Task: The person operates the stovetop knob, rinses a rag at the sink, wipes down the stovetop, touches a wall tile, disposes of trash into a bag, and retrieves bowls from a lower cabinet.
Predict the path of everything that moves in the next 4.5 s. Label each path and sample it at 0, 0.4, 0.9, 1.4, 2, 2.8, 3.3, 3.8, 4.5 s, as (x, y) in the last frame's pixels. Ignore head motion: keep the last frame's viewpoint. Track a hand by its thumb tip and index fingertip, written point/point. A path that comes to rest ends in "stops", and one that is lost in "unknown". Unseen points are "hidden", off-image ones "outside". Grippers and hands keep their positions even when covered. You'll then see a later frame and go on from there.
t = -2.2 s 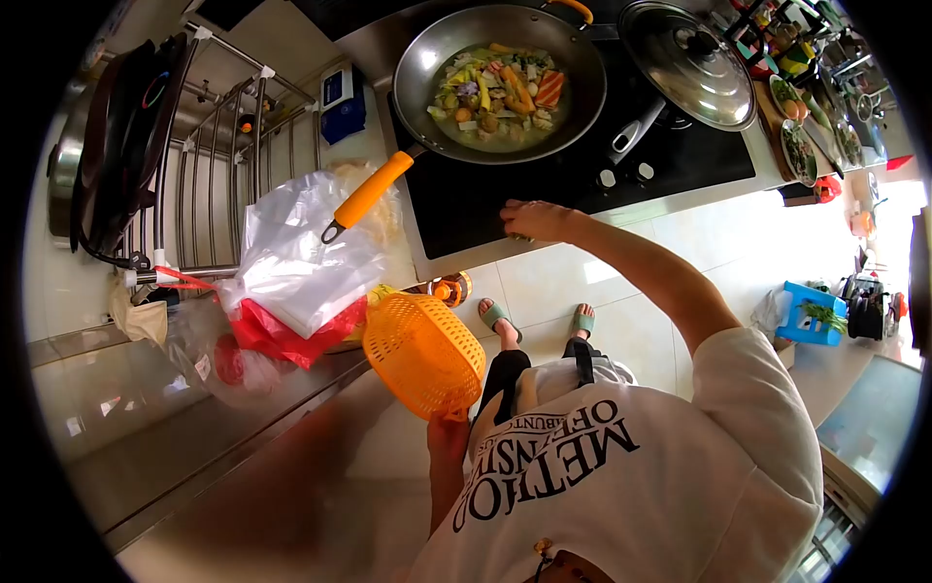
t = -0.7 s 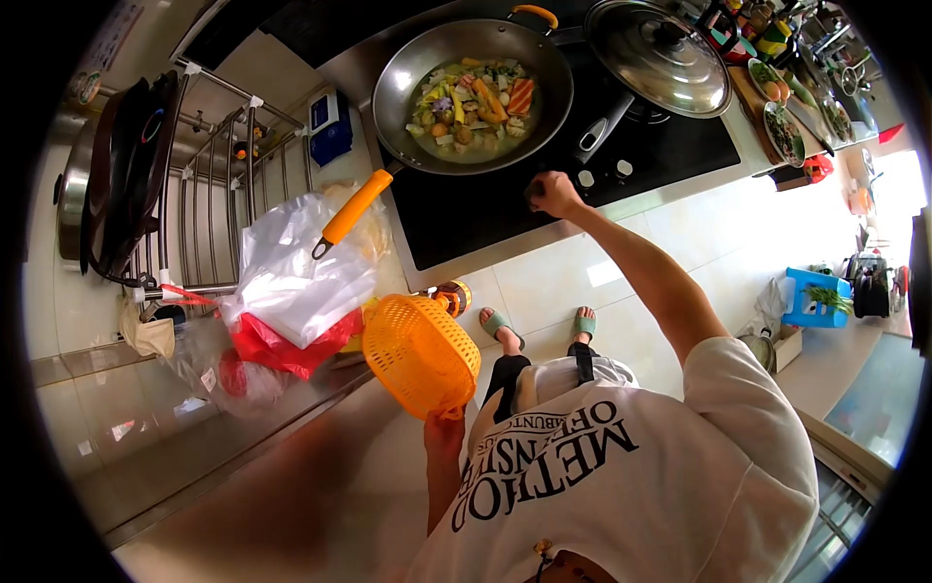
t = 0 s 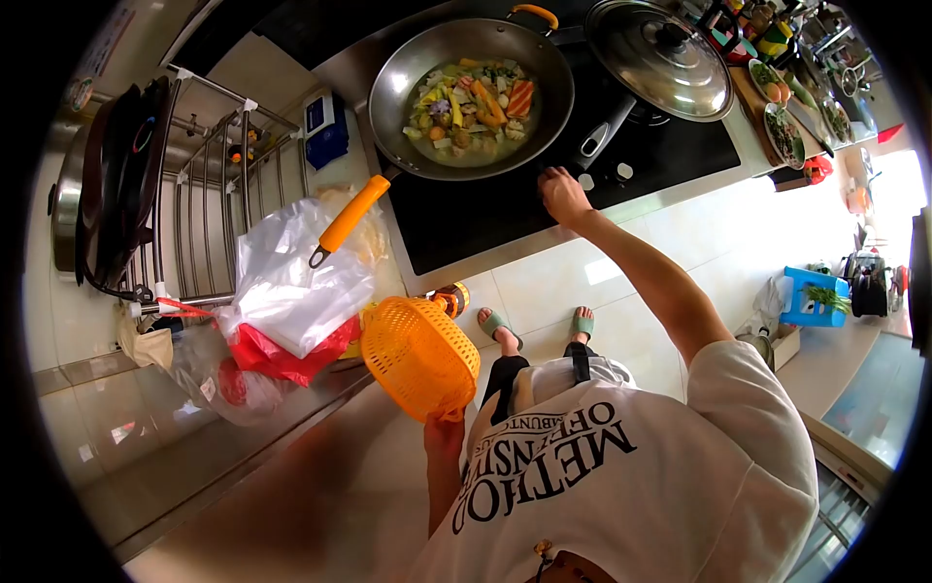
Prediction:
orange plastic colander: (419, 359) (419, 355) (418, 354) (433, 350) (447, 350) (686, 288) (827, 209) (867, 126) (888, 150)
green cleaning rag: (545, 185) (526, 200) (545, 173) (522, 231) (501, 248) (739, 226) (803, 278) (850, 310) (875, 265)
left hand: (441, 408)/(443, 391) (440, 407)/(442, 388) (437, 407)/(444, 392) (444, 402)/(451, 387) (454, 408)/(452, 389) (613, 367)/(602, 337) (782, 237)/(772, 220) (857, 139)/(849, 128) (881, 161)/(875, 155)
right hand: (547, 194)/(541, 183) (524, 199)/(524, 187) (542, 171)/(539, 165) (521, 232)/(520, 220) (502, 254)/(495, 250) (741, 221)/(736, 212) (808, 276)/(808, 272) (854, 313)/(853, 312) (877, 266)/(876, 264)

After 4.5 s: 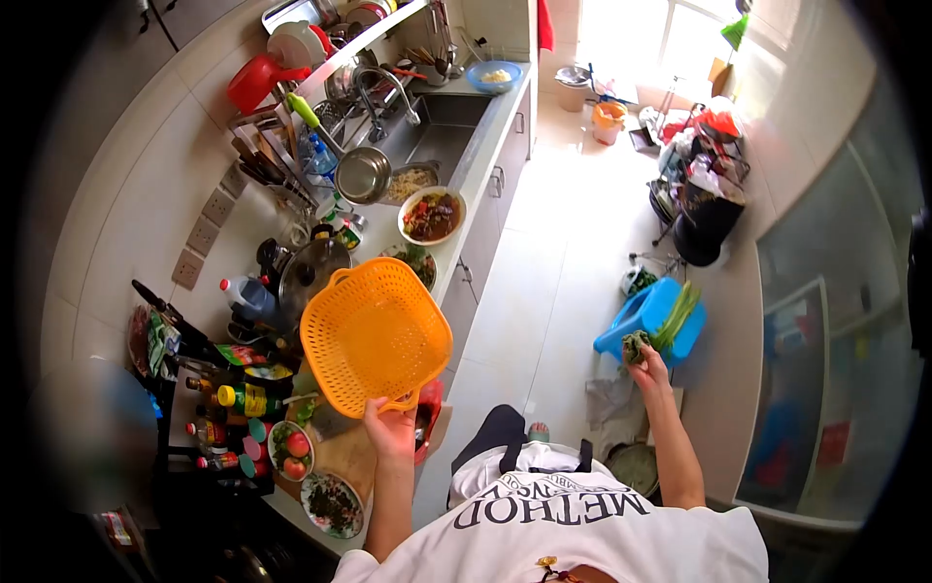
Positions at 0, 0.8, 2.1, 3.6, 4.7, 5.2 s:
orange plastic colander: (376, 335) (453, 118) (465, 102) (491, 66) stops
green cleaning rag: (635, 347) (580, 134) (484, 57) (431, 138) (445, 145) (443, 143)
left hand: (383, 398)/(385, 377) (448, 131)/(425, 120) (466, 108)/(464, 109) (421, 113)/(408, 110) (426, 105)/(415, 107) (426, 105)/(415, 108)
right hand: (641, 342)/(639, 337) (584, 130)/(580, 130) (485, 53)/(480, 57) (433, 133)/(431, 137) (439, 141)/(437, 144) (438, 139)/(436, 143)

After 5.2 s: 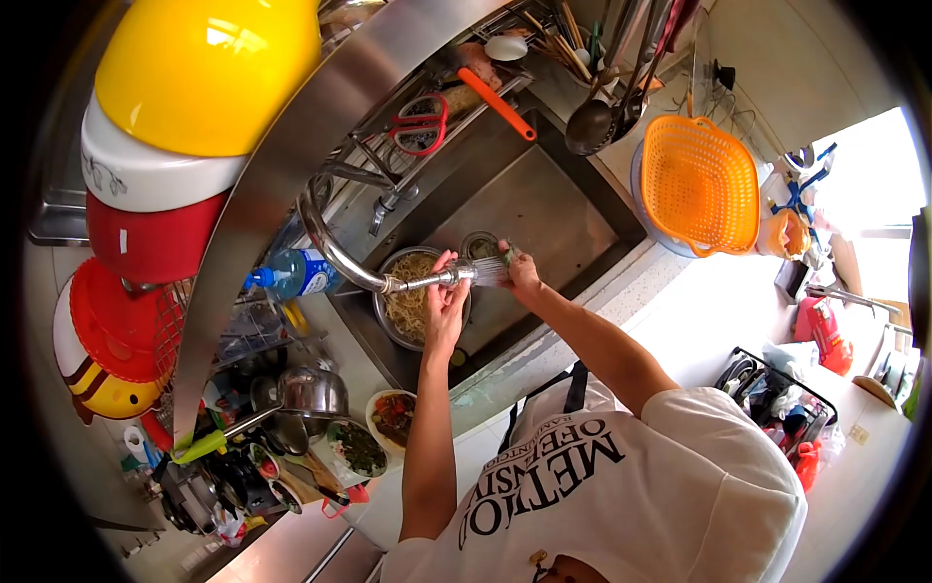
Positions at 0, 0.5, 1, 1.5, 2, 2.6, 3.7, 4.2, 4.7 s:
green cleaning rag: (505, 264) (504, 262) (498, 268) (494, 263) (491, 261) (493, 272) (485, 267) (482, 265) hidden
right hand: (499, 256)/(498, 246) (499, 250)/(488, 246) (496, 252)/(487, 246) (496, 242)/(490, 245) (495, 249)/(487, 245) (494, 248)/(478, 250) (480, 252)/(472, 248) (479, 249)/(469, 247) (498, 239)/(504, 250)

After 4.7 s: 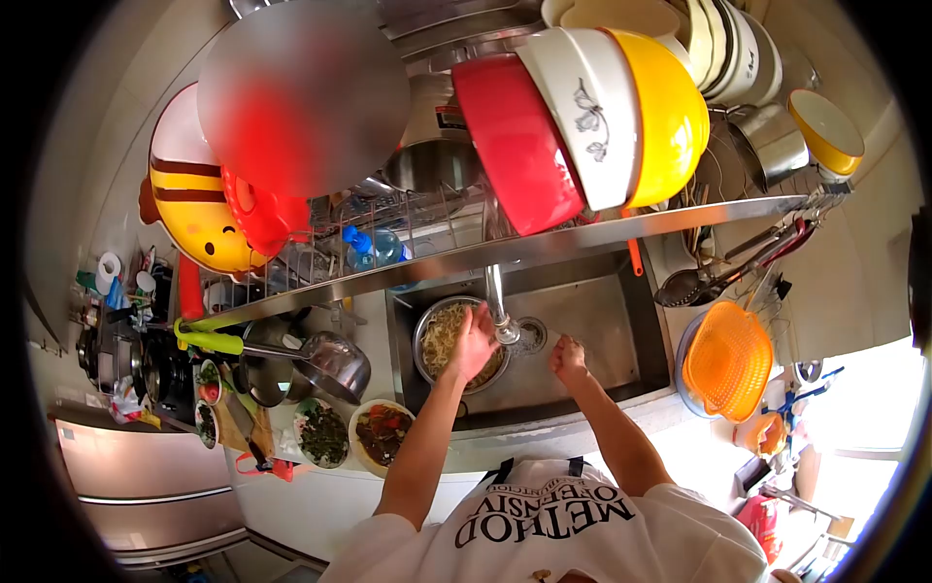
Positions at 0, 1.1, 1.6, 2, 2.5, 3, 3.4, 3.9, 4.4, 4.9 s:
green cleaning rag: hidden (557, 356) (566, 379) (536, 431) (391, 557) (318, 555) (254, 515) (217, 512) (192, 499) (171, 468)
left hand: (462, 308)/(489, 304) (545, 380)/(540, 362) (540, 409)/(535, 394) (522, 458)/(510, 436) (384, 553)/(381, 541) (317, 561)/(317, 558) (279, 528)/(279, 522) (217, 506)/(218, 496) (194, 493)/(197, 487) (166, 462)/(170, 457)
right hand: (562, 333)/(564, 344) (569, 359)/(568, 341) (575, 356)/(584, 358) (536, 415)/(547, 411) (382, 554)/(385, 548) (308, 549)/(313, 548) (246, 538)/(247, 534) (204, 504)/(212, 514) (187, 501)/(190, 497) (172, 467)/(172, 466)

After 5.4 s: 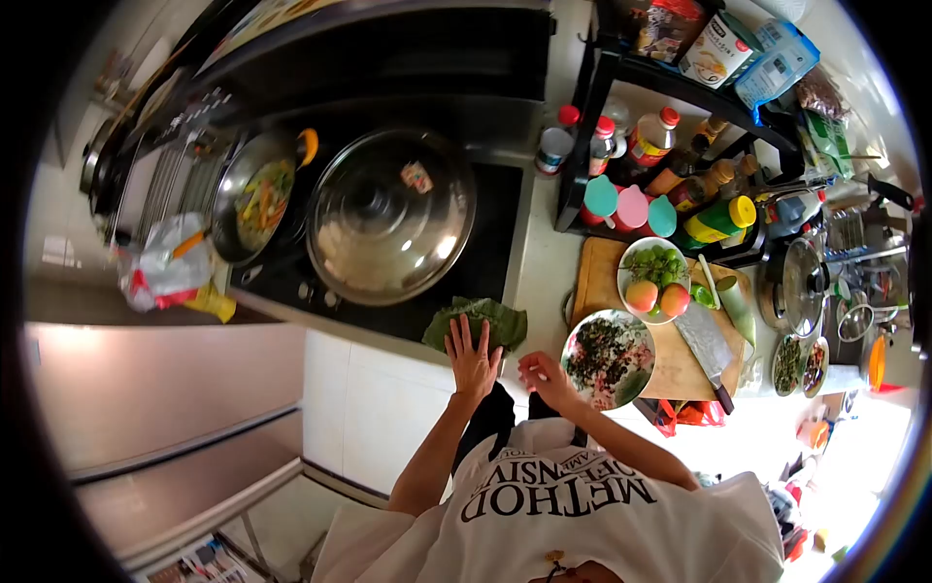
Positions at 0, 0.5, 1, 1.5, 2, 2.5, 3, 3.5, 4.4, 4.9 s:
green cleaning rag: (475, 324) (503, 183) (524, 194) (546, 284) (545, 317) (529, 278) (551, 348) (429, 307) (289, 293) (355, 319)
left hand: (498, 348)/(486, 321) (519, 190)/(488, 176) (541, 218)/(541, 196) (539, 325)/(559, 301) (539, 353)/(558, 337) (521, 305)/(538, 281) (533, 386)/(549, 375) (418, 322)/(424, 304) (283, 297)/(288, 284) (353, 336)/(356, 317)
right hand: (525, 373)/(523, 364) (538, 373)/(533, 367) (577, 403)/(571, 399) (568, 418)/(561, 414) (562, 428)/(555, 426) (568, 430)/(559, 427) (562, 425)/(554, 422) (494, 409)/(487, 407) (361, 399)/(356, 393) (376, 411)/(373, 406)

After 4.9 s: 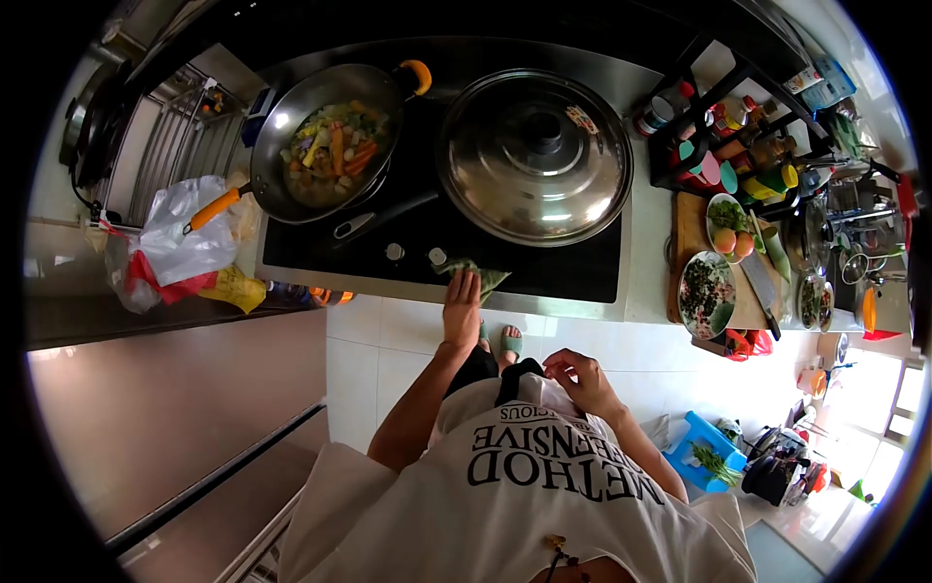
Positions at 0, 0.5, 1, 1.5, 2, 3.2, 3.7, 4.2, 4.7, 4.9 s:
green cleaning rag: (475, 277) (564, 266) (560, 259) (476, 237) (416, 216) (533, 280) (524, 277) (527, 273) (530, 277) (555, 283)
left hand: (472, 298)/(477, 274) (553, 287)/(572, 265) (555, 277)/(557, 259) (481, 252)/(480, 238) (414, 206)/(414, 195) (518, 296)/(519, 290) (515, 304)/(527, 276) (517, 301)/(531, 268) (519, 304)/(531, 275) (543, 311)/(557, 283)
right hand: (554, 370)/(550, 364) (571, 386)/(566, 380) (585, 385)/(579, 380) (523, 368)/(517, 361) (524, 372)/(520, 367) (603, 294)/(606, 290) (603, 294)/(602, 293) (610, 302)/(610, 299) (608, 297)/(608, 297) (624, 305)/(625, 302)

